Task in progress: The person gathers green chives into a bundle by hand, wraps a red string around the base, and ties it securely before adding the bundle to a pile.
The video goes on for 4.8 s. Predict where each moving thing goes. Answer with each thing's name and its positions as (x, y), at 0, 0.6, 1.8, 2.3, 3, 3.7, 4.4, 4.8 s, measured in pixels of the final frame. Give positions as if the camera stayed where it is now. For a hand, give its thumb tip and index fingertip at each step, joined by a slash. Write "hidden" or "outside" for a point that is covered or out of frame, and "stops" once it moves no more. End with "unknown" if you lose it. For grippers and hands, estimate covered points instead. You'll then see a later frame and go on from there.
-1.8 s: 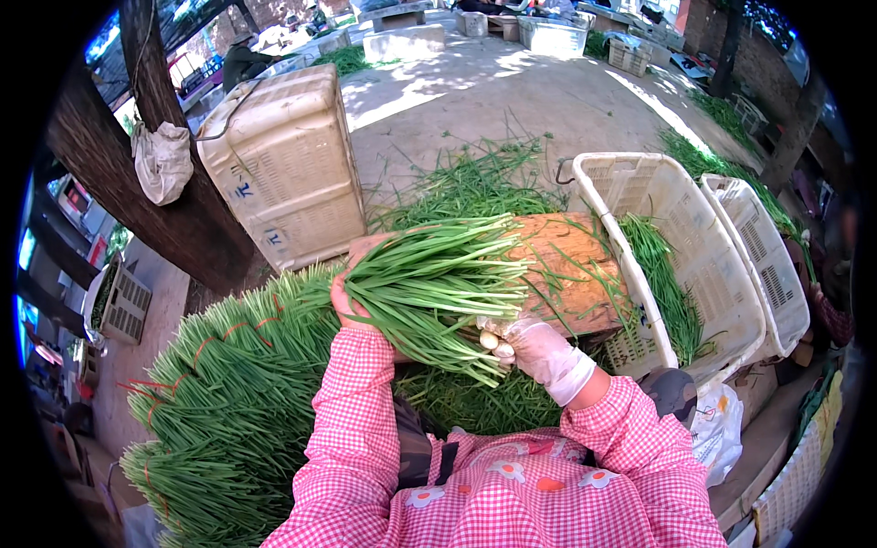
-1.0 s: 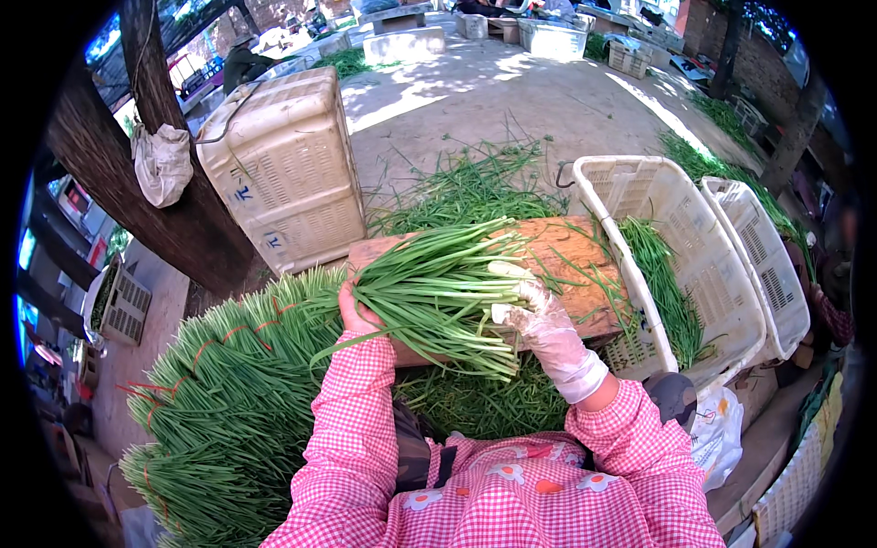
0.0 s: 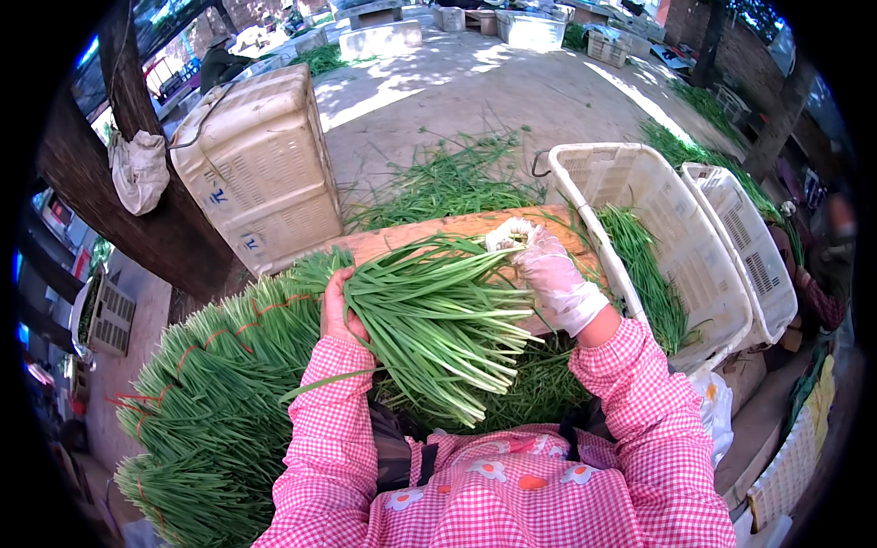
bunch of green chives: (418, 312) (407, 316) (403, 307) (380, 305) (371, 283) (381, 290) (365, 294) (370, 295)
left hand: (348, 270)/(367, 268) (340, 273)/(354, 269) (324, 271)/(344, 263) (302, 278)/(333, 260) (290, 285)/(317, 266) (303, 284)/(331, 263) (288, 283)/(319, 258) (296, 277)/(316, 264)
right hand: (493, 248)/(489, 243) (504, 295)/(499, 290) (496, 313)/(494, 298) (540, 315)/(541, 300) (527, 359)/(523, 339) (543, 269)/(534, 267) (434, 335)/(423, 329) (416, 326)/(414, 316)

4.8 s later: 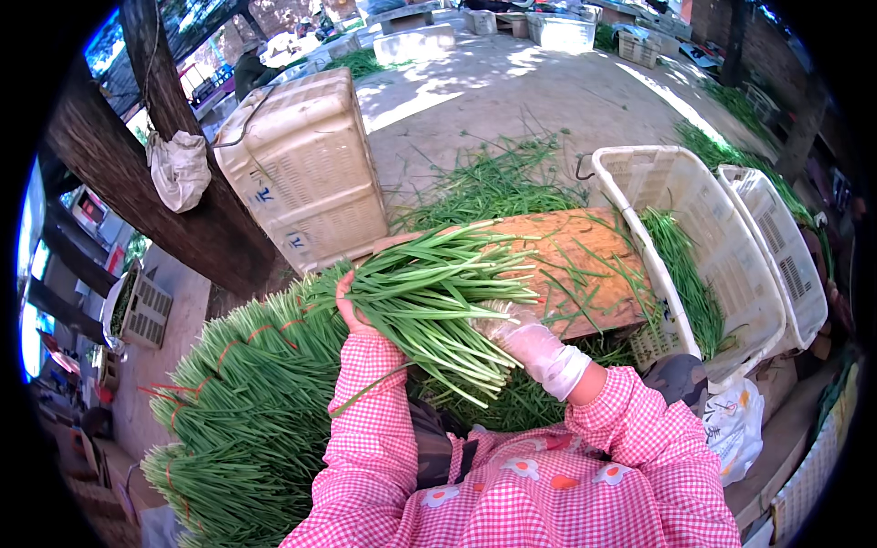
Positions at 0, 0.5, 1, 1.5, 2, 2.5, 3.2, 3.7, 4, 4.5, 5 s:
bunch of green chives: (422, 293) (415, 289) (424, 292) (378, 267) (377, 269) (401, 289) (415, 294) (404, 304) (400, 326) (393, 327) (388, 334)
left hand: (348, 274)/(369, 262) (339, 279)/(365, 256) (344, 280)/(370, 260) (298, 293)/(313, 278) (307, 297)/(319, 281) (318, 298)/(345, 274) (340, 278)/(356, 267) (324, 283)/(333, 270) (315, 288)/(320, 270) (312, 288)/(316, 271) (305, 295)/(307, 276)
right hand: (471, 323)/(467, 314) (620, 338)/(606, 348) (484, 370)/(470, 317) (472, 350)/(470, 328) (621, 294)/(625, 283) (480, 298)/(480, 287) (473, 288)/(493, 283) (617, 273)/(598, 275) (535, 349)/(525, 307) (525, 349)/(506, 345) (584, 321)/(578, 314)

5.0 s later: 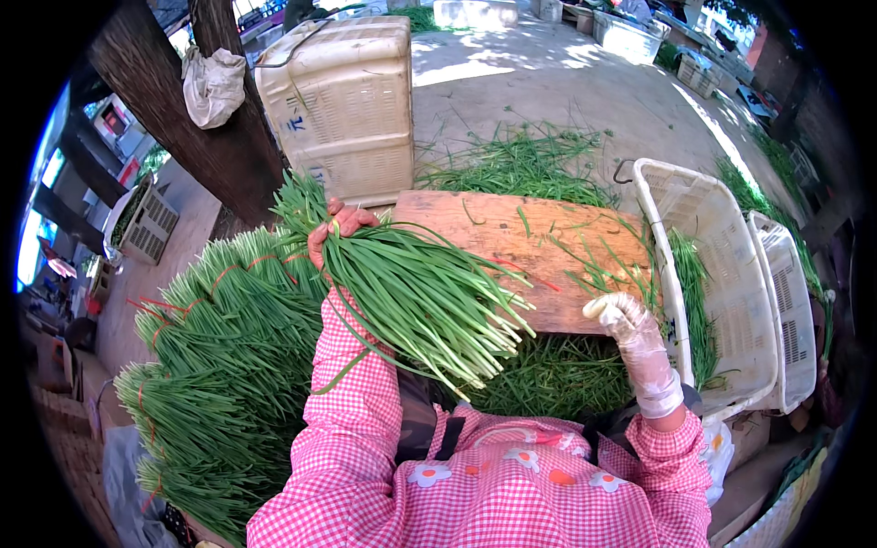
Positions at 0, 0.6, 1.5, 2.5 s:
bunch of green chives: (400, 286) (401, 302) (408, 302) (426, 296)
left hand: (322, 228)/(328, 209) (326, 231)/(335, 210) (333, 230)/(343, 210) (366, 224)/(376, 206)
right hand: (604, 319)/(597, 310) (607, 293)/(601, 286) (535, 344)/(536, 319) (521, 339)/(511, 305)

